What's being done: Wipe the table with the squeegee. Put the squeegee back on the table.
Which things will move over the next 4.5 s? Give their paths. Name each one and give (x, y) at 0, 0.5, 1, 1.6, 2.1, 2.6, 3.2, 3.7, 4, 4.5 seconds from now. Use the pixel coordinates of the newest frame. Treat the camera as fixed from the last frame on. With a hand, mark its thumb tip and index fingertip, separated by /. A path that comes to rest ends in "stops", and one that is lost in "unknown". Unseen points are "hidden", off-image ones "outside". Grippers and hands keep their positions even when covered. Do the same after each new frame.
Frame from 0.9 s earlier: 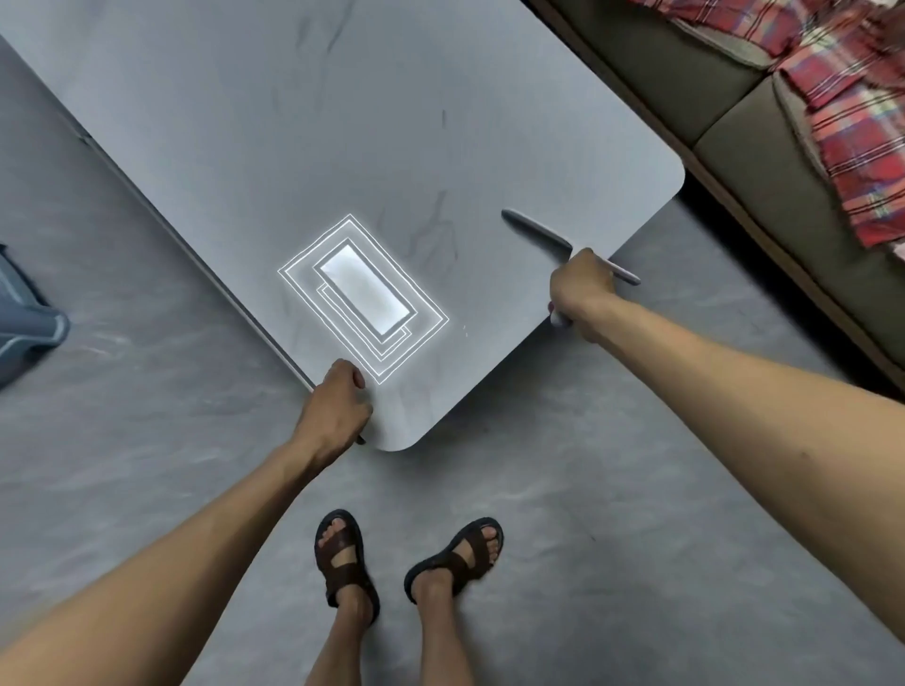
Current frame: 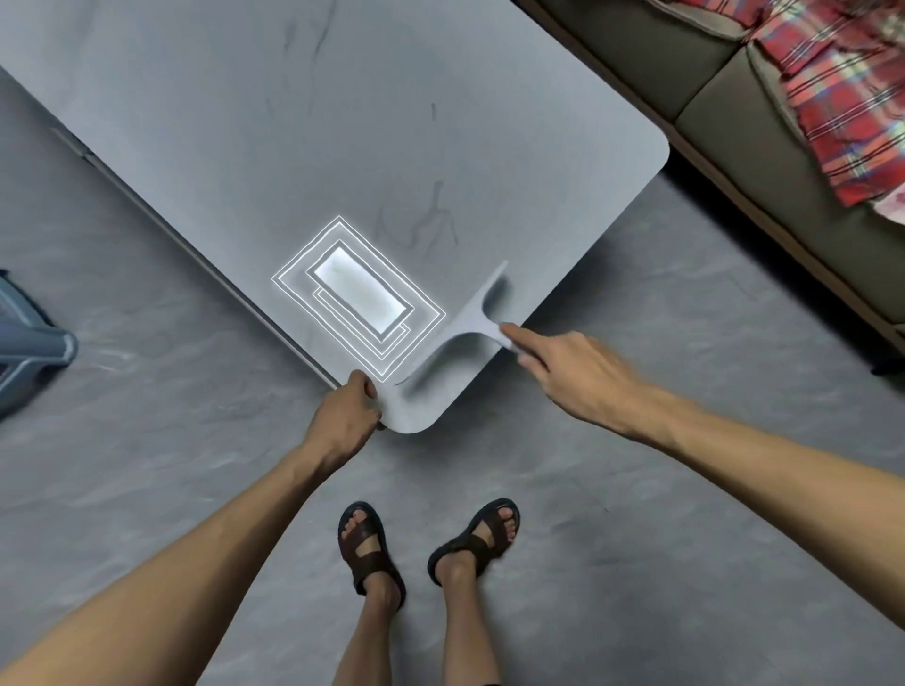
white plastic squeegee: (471, 324) (529, 382) (446, 370) (368, 444) (402, 346) (576, 386) outside outside outside outside
left hand: (373, 416)/(370, 401) (336, 432)/(340, 425) (266, 438)/(278, 437) (175, 570)/(183, 548) (245, 465)/(254, 451) (349, 503)/(357, 482) unknown
right hand: (521, 350)/(503, 319) (583, 400)/(564, 389) (527, 407)/(533, 407) (446, 421)/(434, 422) (475, 335)/(455, 335) (634, 388)/(628, 404) outside outside outside outside

